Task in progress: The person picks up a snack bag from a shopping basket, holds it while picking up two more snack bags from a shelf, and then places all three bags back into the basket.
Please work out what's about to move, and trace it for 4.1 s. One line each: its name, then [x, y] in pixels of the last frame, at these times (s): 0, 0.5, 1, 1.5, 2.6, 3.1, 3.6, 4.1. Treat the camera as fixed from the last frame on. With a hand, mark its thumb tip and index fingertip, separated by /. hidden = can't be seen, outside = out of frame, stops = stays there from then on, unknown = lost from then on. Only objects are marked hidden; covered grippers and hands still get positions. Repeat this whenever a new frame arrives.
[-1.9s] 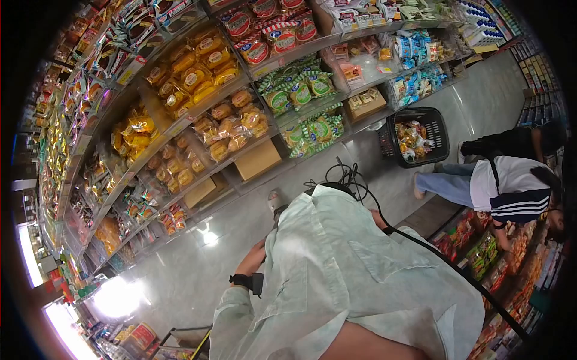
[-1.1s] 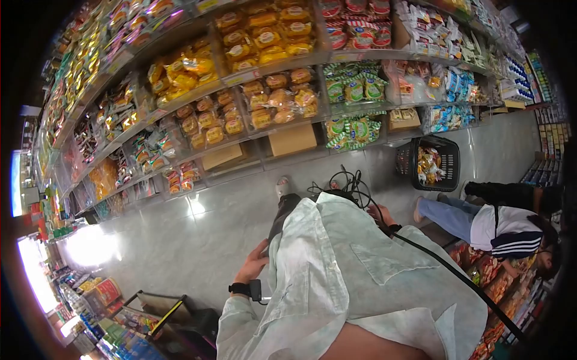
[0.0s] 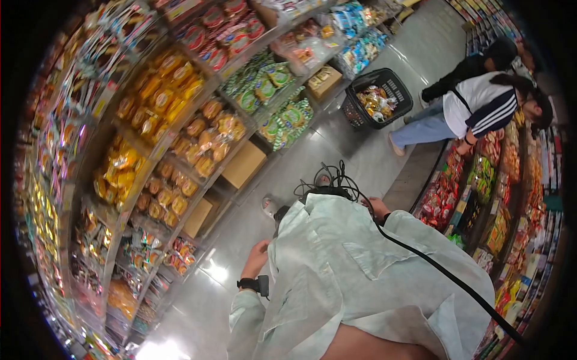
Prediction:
red-striped snack bag: hidden hidden hidden hidden [360, 99] [372, 90] [385, 80] [393, 54]
green-striped snack bag: hidden hidden hidden hidden hidden hidden [381, 80] [387, 53]
left hand: [274, 249]/[274, 246] [298, 196]/[298, 198] [314, 147]/[315, 148] [319, 112]/[320, 115] [366, 96]/[362, 95] [367, 93]/[362, 94] [373, 79]/[369, 80] [361, 84]/[351, 81]
right hand: [363, 199]/[360, 201] [386, 185]/[383, 188] [401, 156]/[399, 159] [405, 115]/[404, 120] [360, 100]/[364, 102] [363, 102]/[365, 103] [391, 82]/[389, 85] [397, 60]/[393, 60]

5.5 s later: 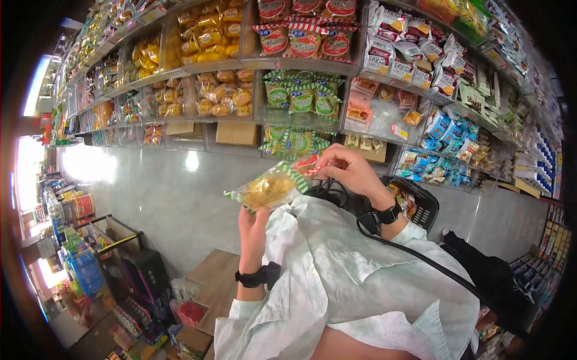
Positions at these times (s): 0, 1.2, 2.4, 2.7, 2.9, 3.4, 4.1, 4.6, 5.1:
red-striped snack bag: [309, 167] [269, 156] [327, 41] [332, 45] [332, 45] [324, 49] [330, 48] stops
green-striped snack bag: [268, 189] [256, 152] [277, 102] [256, 111] [253, 113] [234, 128] [241, 126] [282, 128] [305, 118]
left hand: [262, 205]/[260, 190] [202, 147]/[234, 143] [259, 85]/[277, 80] [235, 101]/[250, 92] [224, 106]/[241, 96] [190, 127]/[209, 118] [207, 128]/[222, 120] [275, 124]/[279, 129] [294, 115]/[295, 102]
right hand: [321, 171]/[318, 165] [238, 164]/[243, 161] [355, 31]/[362, 15] [357, 33]/[364, 18] [333, 50]/[333, 41] [322, 51]/[325, 42] [332, 50]/[332, 41] [312, 116]/[315, 108] [324, 122]/[331, 109]

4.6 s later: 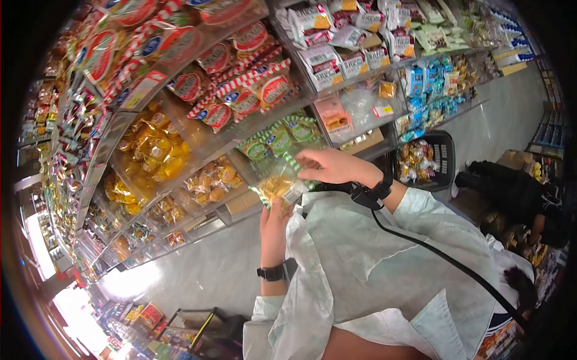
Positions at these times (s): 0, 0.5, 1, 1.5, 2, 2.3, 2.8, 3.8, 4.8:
green-striped snack bag: [280, 184] [294, 159] [285, 173] [285, 185] [261, 162] [260, 157] stops
left hand: [275, 201]/[280, 197] [285, 180]/[278, 165] [269, 212]/[266, 193] [258, 207]/[246, 189] [256, 179]/[240, 157] [249, 170]/[249, 151] [260, 185]/[258, 173] [283, 223]/[281, 217] [402, 162]/[401, 159]
right hand: [302, 175]/[299, 160] [314, 164]/[312, 146] [295, 183]/[292, 161] [292, 195]/[293, 191] [320, 171]/[316, 164] [337, 156]/[332, 153] [340, 168]/[335, 163] [411, 223]/[407, 216] [471, 167]/[467, 164]

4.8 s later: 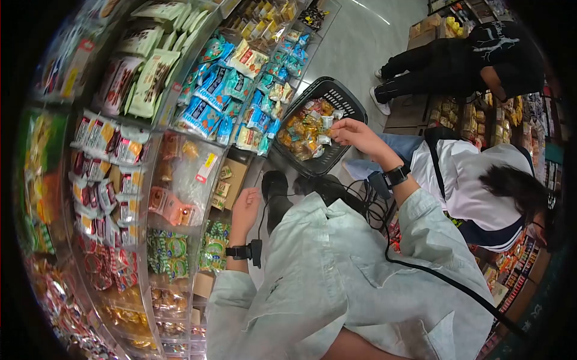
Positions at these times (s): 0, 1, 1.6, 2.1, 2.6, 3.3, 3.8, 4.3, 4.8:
yellow cake packet: hidden [307, 127] [303, 128] [306, 133] [299, 153] [253, 241] [283, 329] [260, 357] [239, 356]
bun in clear wrapper: hidden hidden hidden hidden hidden [235, 231] [271, 327] [250, 354] [228, 358]
red-striped snack bag: hidden hidden hidden [310, 106] [310, 110] [312, 159] [299, 307] [251, 355] outside
red-striped snack bag: hidden hidden hidden hidden [300, 115] [283, 183] [282, 324] outside outside
green-striped snack bag: hidden hidden hidden [315, 120] [321, 127] [320, 206] [326, 321] [285, 359] outside
left hand: [259, 196]/[258, 190] [311, 129]/[296, 121] [316, 135]/[297, 122] [306, 127]/[297, 128] [297, 149]/[292, 141] [244, 260]/[221, 224] [279, 350]/[262, 318] outside/[236, 349] outside/[221, 349]
right hand: [336, 133]/[332, 131] [319, 116]/[318, 109] [314, 118]/[310, 108] [316, 120]/[313, 107] [325, 126]/[323, 109] [337, 215]/[318, 137] [336, 328]/[291, 290] outside/[254, 340] outside/[226, 354]

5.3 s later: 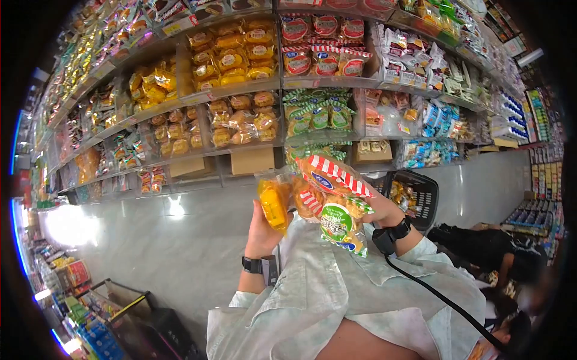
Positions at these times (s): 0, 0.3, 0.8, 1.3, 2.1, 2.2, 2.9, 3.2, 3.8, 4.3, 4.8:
yellow cake packet: [273, 203] [287, 190] [279, 146] [201, 94] [162, 91] stops
bun in clear wrapper: [283, 187] [274, 176] [256, 155] [184, 96] [153, 84] [150, 83] [286, 157] [304, 163] [247, 122] [268, 124] [268, 120]
red-striped snack bag: [332, 178] [334, 165] [356, 142] [352, 128] [334, 140] [337, 142] [354, 150] [349, 152] [349, 155] [342, 164] [347, 164]
red-striped snack bag: [307, 199] [323, 185] [344, 155] [314, 131] [293, 143] [296, 144] [335, 159] [334, 163] [311, 156] [301, 162] [307, 162]
green-striped snack bag: [340, 224] [357, 206] [374, 178] [338, 163] [312, 176] [316, 179] [358, 186] [355, 187] [324, 187] [307, 193] [315, 196]
left hand: [251, 199]/[275, 186] [282, 196]/[287, 175] [280, 154]/[270, 138] [190, 100]/[178, 80] [150, 90]/[153, 70] [148, 87]/[149, 69] [285, 154]/[286, 139] [312, 174]/[301, 151] [247, 128]/[243, 118] [264, 132]/[266, 118] [263, 120]/[262, 103]
right hand: [352, 225]/[338, 168] [366, 204]/[350, 150] [386, 176]/[363, 138] [362, 159]/[345, 138] [332, 174]/[325, 152] [338, 175]/[328, 154] [370, 181]/[353, 159] [365, 181]/[353, 153] [340, 184]/[337, 162] [316, 192]/[327, 172] [324, 196]/[329, 173]

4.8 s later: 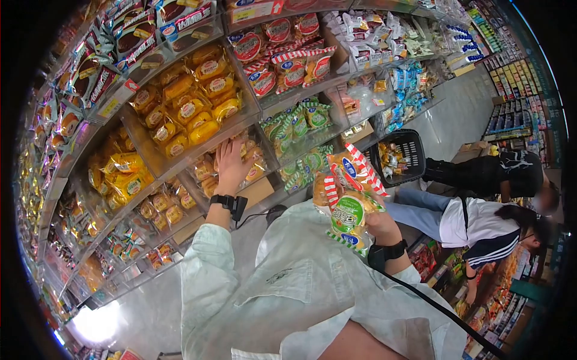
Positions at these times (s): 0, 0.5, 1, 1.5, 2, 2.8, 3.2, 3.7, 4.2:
red-striped snack bag: [357, 171] [346, 156] [320, 190] [328, 177] [342, 166] [306, 81] [268, 83] stops
red-striped snack bag: [325, 190] [338, 177] [326, 196] [313, 216] [274, 231] [314, 181] [307, 191] [315, 194] [310, 213]
green-striped snack bag: [348, 218] [365, 197] [363, 216] [333, 235] [292, 244] [335, 189] [326, 198] [322, 229] [297, 254]
left hand: [251, 157]/[242, 140] [347, 207]/[314, 172] [369, 216]/[334, 192] [334, 243]/[313, 204] [296, 254]/[275, 220] [342, 198]/[308, 177] [335, 205]/[298, 188] [326, 228]/[293, 195] [294, 267]/[287, 214]
right hand: [359, 218]/[348, 189] [374, 194]/[355, 159] [369, 214]/[349, 178] [361, 181]/[358, 177] [358, 177]/[363, 166] [339, 83]/[338, 66] [313, 87]/[308, 80] [326, 176]/[311, 159] [324, 212]/[319, 191]

